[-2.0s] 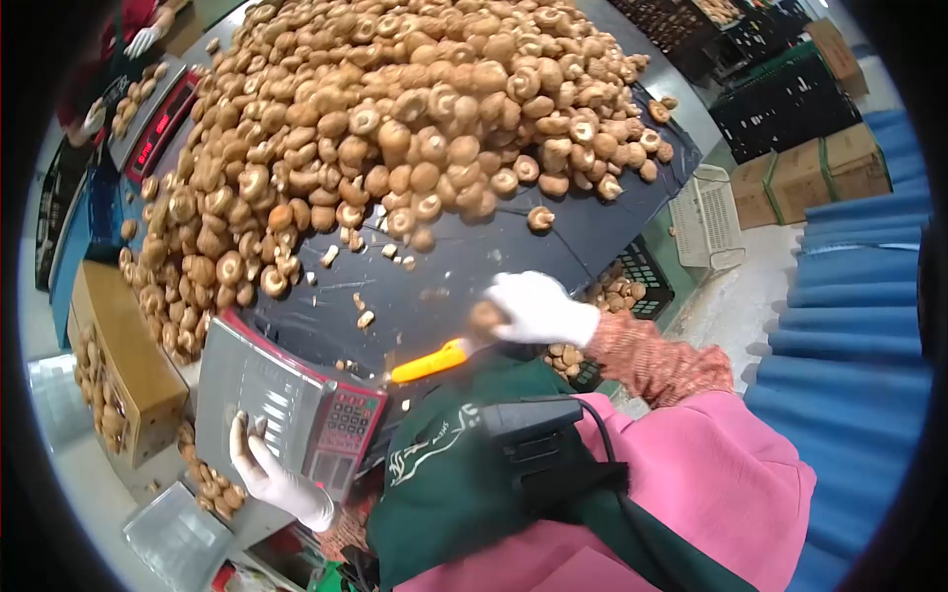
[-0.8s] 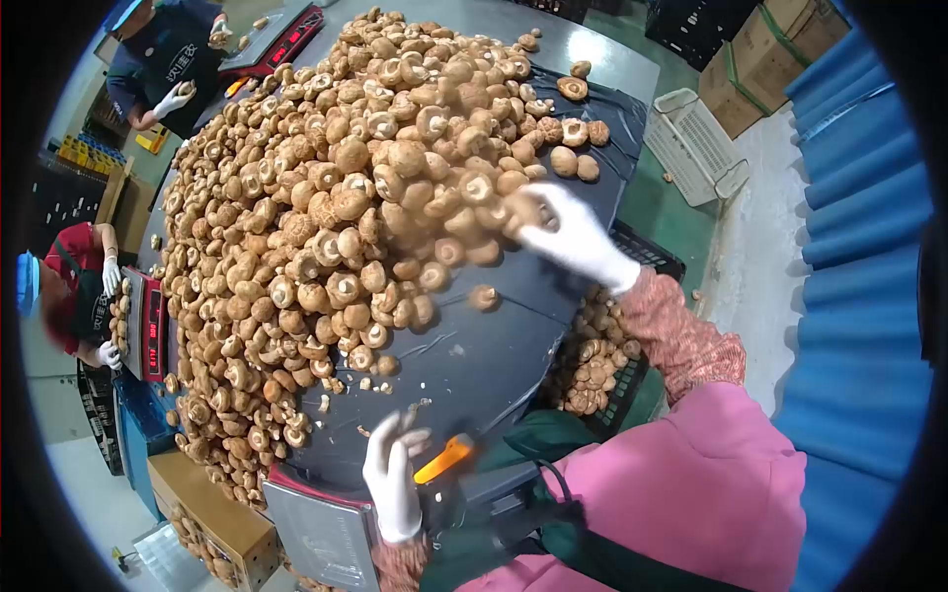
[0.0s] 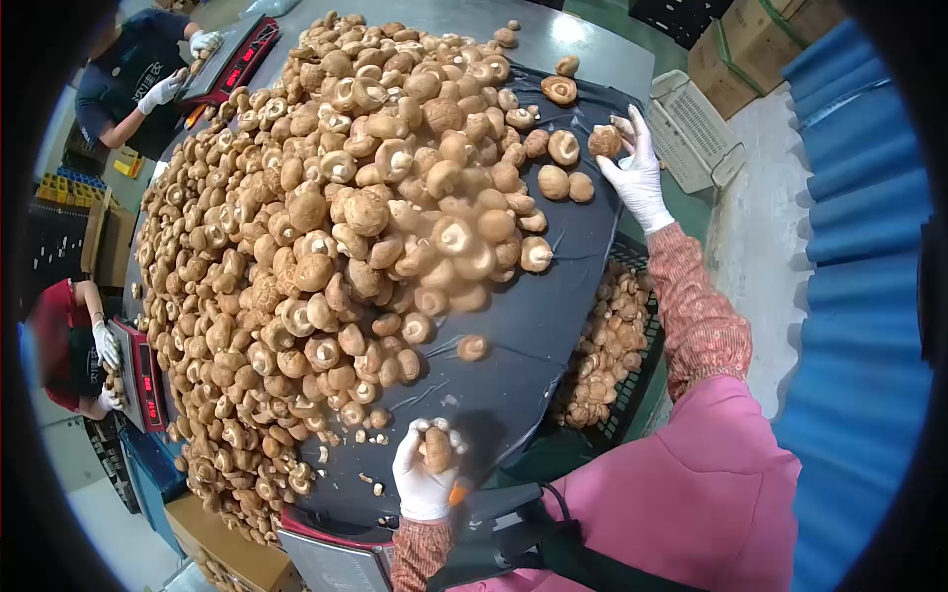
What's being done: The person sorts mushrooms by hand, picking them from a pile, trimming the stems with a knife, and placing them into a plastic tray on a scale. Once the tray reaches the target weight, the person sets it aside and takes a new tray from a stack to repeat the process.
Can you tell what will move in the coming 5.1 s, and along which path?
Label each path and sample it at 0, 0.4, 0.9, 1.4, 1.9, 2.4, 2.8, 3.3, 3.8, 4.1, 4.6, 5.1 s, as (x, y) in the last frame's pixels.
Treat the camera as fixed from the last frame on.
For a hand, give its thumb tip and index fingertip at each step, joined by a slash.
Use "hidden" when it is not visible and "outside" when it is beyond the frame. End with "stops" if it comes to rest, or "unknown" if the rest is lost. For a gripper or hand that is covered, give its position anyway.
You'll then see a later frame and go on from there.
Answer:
brown mushroom with white stem: (436, 448) (465, 460) (469, 462) (457, 467) (446, 462) (446, 460) (444, 466) (432, 471) (397, 500) (380, 497) (377, 483) (375, 486)
round brown mushroom: (604, 142) (573, 167) (562, 164) (549, 162) (535, 160) hidden hidden hidden hidden hidden hidden hidden
mushroom with cracked cap: hidden hidden (537, 143) (521, 147) (440, 408) (441, 413) (437, 423) (408, 422) (365, 468) (356, 463) (343, 455) (343, 459)
large mushroom with cracked cap: hidden hidden hidden hidden hidden hidden (524, 128) (402, 222) (345, 444) (342, 477) (459, 400) hidden
dark brown mushroom: hidden hidden hidden hidden hidden hidden hidden hidden (320, 331) (320, 331) (320, 331) (281, 282)
left hand: (408, 431)/(421, 428) (435, 437)/(456, 417) (445, 433)/(469, 418) (434, 434)/(459, 416) (401, 408)/(441, 377) (409, 414)/(444, 391) (408, 424)/(440, 398) (366, 438)/(405, 396) (330, 485)/(365, 433) (304, 479)/(338, 429) (310, 476)/(333, 428) (324, 474)/(338, 439)
right hand: (598, 157)/(630, 107) (602, 177)/(578, 137) (534, 157)/(538, 124) (543, 168)/(534, 114) (463, 370)/(419, 343) (502, 139)/(512, 118) (519, 132)/(528, 118) (424, 222)/(405, 192) (374, 437)/(347, 458) (370, 474)/(342, 485) (488, 401)/(453, 398) (290, 294)/(258, 275)

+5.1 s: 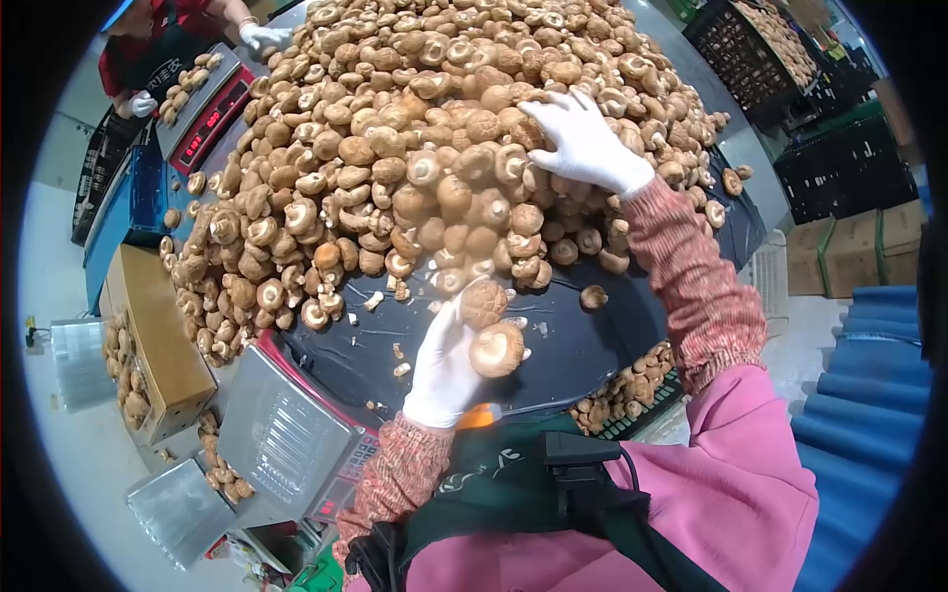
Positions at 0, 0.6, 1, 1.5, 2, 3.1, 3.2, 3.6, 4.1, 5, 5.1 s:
brown mushroom with white stem: (496, 349) (487, 350) (476, 352) (481, 352) (483, 356) (453, 340) (455, 336) (459, 327) (420, 343) (425, 309) (431, 314)
mushroom with cracked cap: (483, 303) (473, 304) (461, 308) (469, 306) (466, 309) (435, 297) (433, 289) (435, 275) (398, 299) (407, 272) (411, 273)
dark brown mushroom: (529, 129) (661, 338) hidden hidden hidden hidden hidden hidden hidden hidden hidden
round brown mushroom: hidden hidden (481, 120) (511, 142) (500, 197) (415, 338) (415, 333) (420, 322) (381, 342) (390, 308) (394, 312)
large ragged mushroom: hidden hidden hidden hidden hidden (475, 47) (470, 69) (452, 196) (643, 349) hidden hidden
left hand: (450, 305)/(487, 283) (437, 304)/(477, 287) (427, 309)/(464, 290) (431, 307)/(472, 285) (425, 311)/(473, 283) (386, 308)/(441, 272) (391, 299)/(432, 261) (398, 276)/(430, 237) (359, 307)/(395, 270) (368, 274)/(402, 251) (374, 276)/(410, 251)
right hand: (536, 142)/(526, 106) (672, 331)/(647, 287) (469, 131)/(484, 101) (538, 152)/(509, 106) (524, 213)/(501, 148) (488, 54)/(489, 41) (486, 85)/(488, 56) (485, 226)/(477, 193) (654, 354)/(644, 331) (509, 14)/(505, 13) (538, 10)/(519, 18)

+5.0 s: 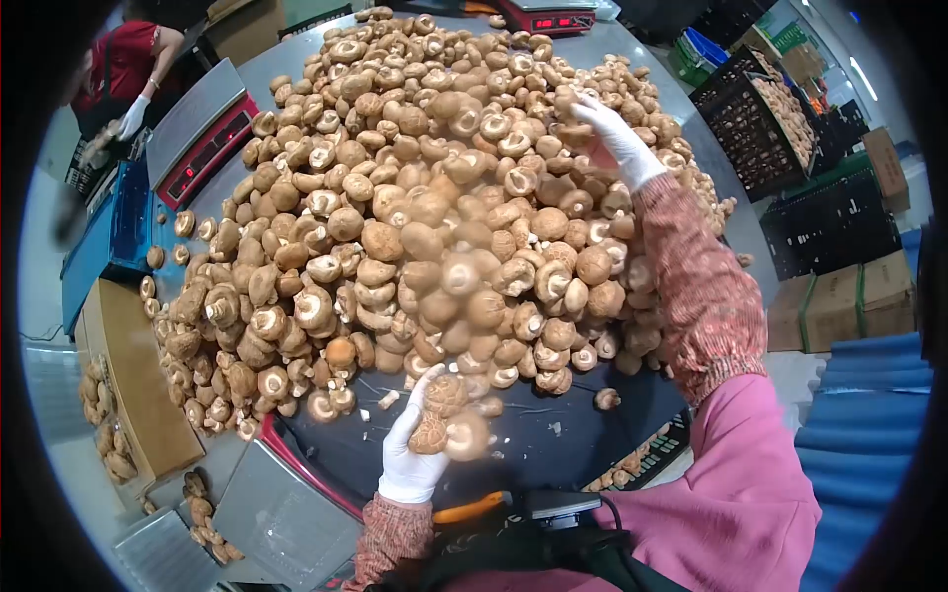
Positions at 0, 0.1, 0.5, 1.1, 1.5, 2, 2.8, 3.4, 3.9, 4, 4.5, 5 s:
brown mushroom with white stem: (465, 435) (473, 443) (505, 492) (537, 526) (541, 516) (517, 503) (471, 439) (460, 470) (428, 444) (428, 447) (470, 505) (480, 574)
mushroom with cracked cap: (444, 395) (452, 400) (486, 449) (526, 488) (531, 476) (502, 463) (452, 401) (444, 428) (410, 404) (411, 407) (452, 466) (460, 547)
round brown mushroom: (427, 432) (434, 439) (462, 491) (497, 527) (501, 512) (478, 500) (435, 435) (426, 463) (398, 444) (398, 447) (435, 502) (441, 573)
brown mushroom: (578, 138) (601, 138) (631, 304) (664, 394) hidden hidden hidden hidden hidden hidden hidden hidden
mushroom with pale underside: (567, 104) (584, 105) (589, 238) (641, 347) hidden hidden hidden hidden hidden hidden hidden hidden
textured brown mushroom: hidden hidden hidden hidden hidden (644, 231) (594, 157) (558, 114) (547, 159) (543, 171) (522, 249) (511, 487)
brown mushroom: hidden hidden hidden hidden hidden hidden hidden hidden hidden hidden (477, 188) (478, 450)
left hand: (406, 402)/(434, 366) (416, 408)/(444, 369) (442, 466)/(472, 407) (479, 505)/(516, 450) (493, 488)/(530, 441) (467, 473)/(500, 431) (424, 405)/(450, 376) (438, 443)/(449, 398) (384, 413)/(413, 382) (386, 414)/(413, 383) (417, 475)/(447, 431) (422, 554)/(455, 518)
right hand: (571, 104)/(561, 97) (610, 112)/(582, 112) (627, 241)/(573, 256) (676, 357)/(641, 349) (673, 455)/(672, 418) (665, 239)/(658, 216) (579, 139)/(576, 137) (559, 62)/(546, 70) (413, 132)/(424, 112) (413, 127)/(423, 103) (512, 179)/(491, 190) (562, 458)/(474, 426)

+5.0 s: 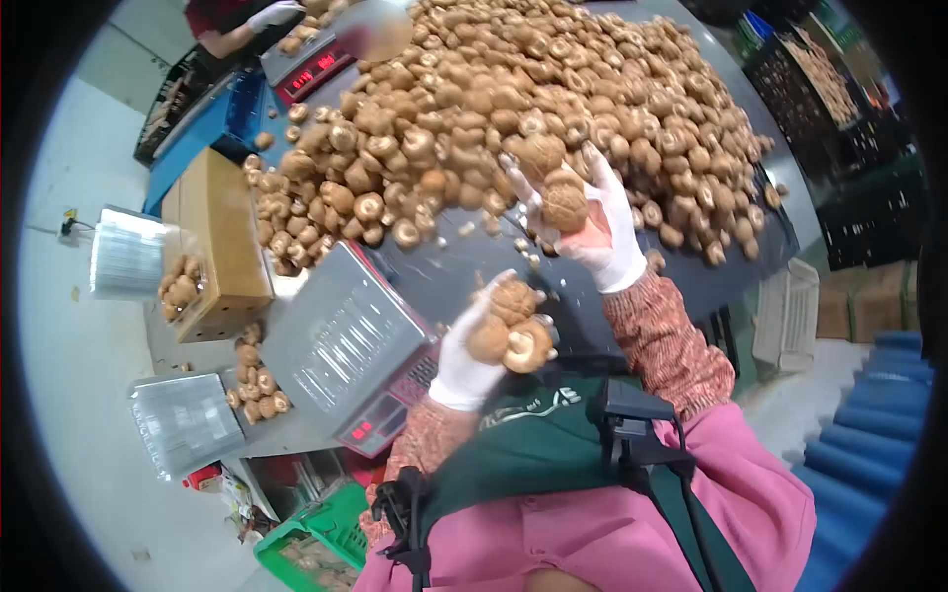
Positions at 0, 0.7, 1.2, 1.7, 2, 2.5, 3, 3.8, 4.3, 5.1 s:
brown mushroom with white stem: (526, 346) (419, 393) (275, 433) hidden hidden hidden hidden hidden hidden hidden
mushroom with cracked cap: (512, 302) (392, 354) (255, 426) hidden hidden hidden hidden hidden hidden hidden
round brown mushroom: (487, 339) (380, 396) (268, 447) hidden hidden hidden hidden hidden hidden hidden
textured brown mushroom: (563, 204) (472, 291) (247, 368) hidden hidden hidden hidden hidden hidden hidden
brown mushroom: (539, 155) (436, 256) (226, 366) hidden hidden hidden hidden hidden hidden hidden
smooth tan mushroom: hidden hidden hidden hidden hidden hidden hidden (555, 146) (551, 145) (642, 201)
left hand: (476, 294)/(512, 273) (331, 378)/(387, 325) (248, 441)/(250, 417) (217, 407)/(212, 411) (241, 372)/(221, 377) (239, 436)/(237, 429) (270, 389)/(256, 378) (439, 316)/(421, 282) (484, 290)/(474, 258) (533, 278)/(540, 272)
right hand: (596, 150)/(537, 151) (481, 234)/(432, 249) (216, 345)/(221, 354) (213, 332)/(222, 329) (251, 294)/(251, 303) (474, 242)/(466, 234) (550, 274)/(535, 272) (580, 226)/(573, 216) (550, 163)/(553, 132) (638, 212)/(646, 207)

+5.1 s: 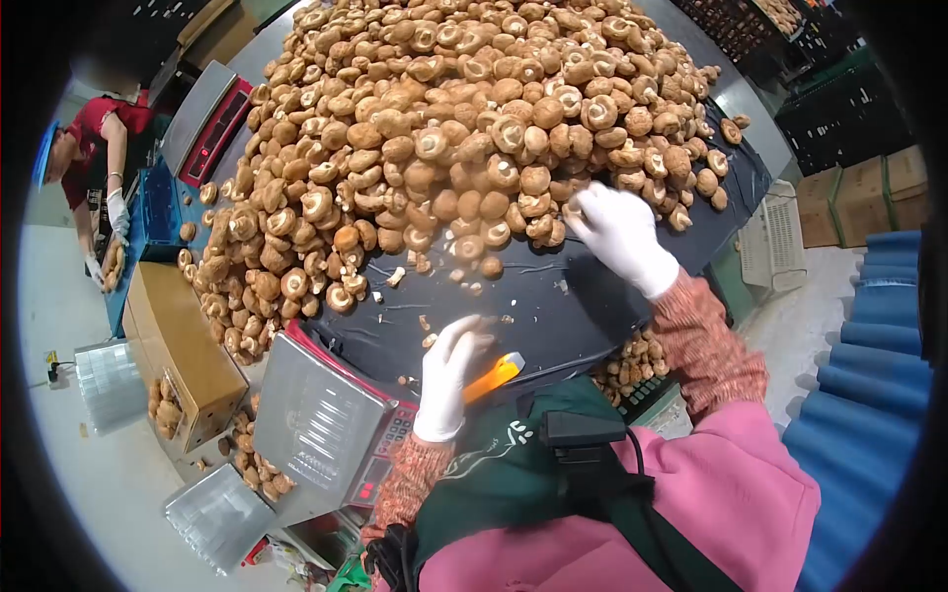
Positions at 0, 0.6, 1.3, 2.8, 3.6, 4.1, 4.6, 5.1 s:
large tan mushroom: hidden (504, 145) (470, 300) (311, 430) (331, 429) (337, 432) (337, 432) (345, 428)
large round brown mushroom: hidden hidden (480, 144) (335, 394) (344, 405) stops
left hand: (468, 334)/(477, 318) (462, 321)/(471, 304) (469, 294)/(474, 274) (333, 428)/(292, 422) (354, 432)/(304, 420) (358, 437)/(316, 418) (358, 434)/(311, 414) (366, 418)/(329, 395)
right hand: (573, 219)/(582, 210) (530, 151)/(505, 129) (473, 158)/(474, 126) (353, 407)/(318, 394) (495, 312)/(484, 295) (470, 332)/(458, 314) (476, 331)/(464, 314) (477, 338)/(464, 323)

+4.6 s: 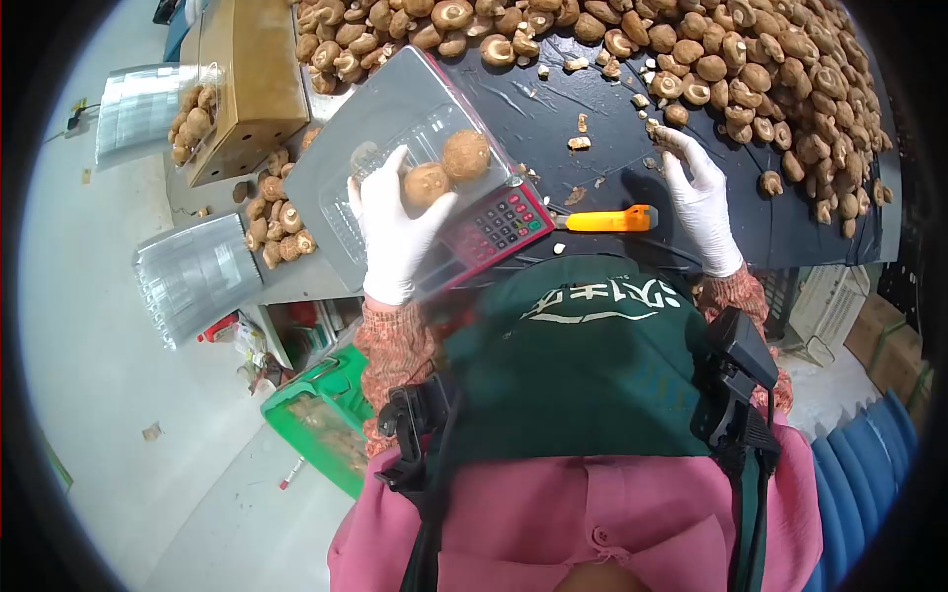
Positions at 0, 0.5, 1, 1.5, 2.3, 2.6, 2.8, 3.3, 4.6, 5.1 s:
large tan mushroom: (425, 185) (446, 181) hidden hidden hidden hidden hidden hidden hidden hidden
large round brown mushroom: (465, 154) (468, 154) (260, 213) hidden hidden hidden hidden hidden hidden hidden
mushroom with thick stem: hidden hidden hidden hidden (714, 67) (736, 88) (731, 104) hidden hidden hidden
tan mushroom: hidden hidden hidden hidden hidden hidden hidden hidden (773, 84) (807, 40)
left hand: (451, 200)/(404, 149) (484, 180)/(452, 130) (281, 210)/(251, 209) (284, 197)/(268, 198) (586, 107)/(588, 53) (699, 110)/(694, 86) (738, 118)/(727, 96) (712, 148)/(708, 137) (696, 97)/(715, 114) (695, 105)/(709, 119)
right hand: (664, 157)/(660, 132) (666, 162)/(662, 139) (687, 178)/(681, 155) (706, 194)/(706, 175) (703, 70)/(723, 60) (748, 100)/(721, 72) (740, 117)/(716, 85) (780, 233)/(785, 217) (775, 85)/(781, 72) (815, 46)/(812, 39)

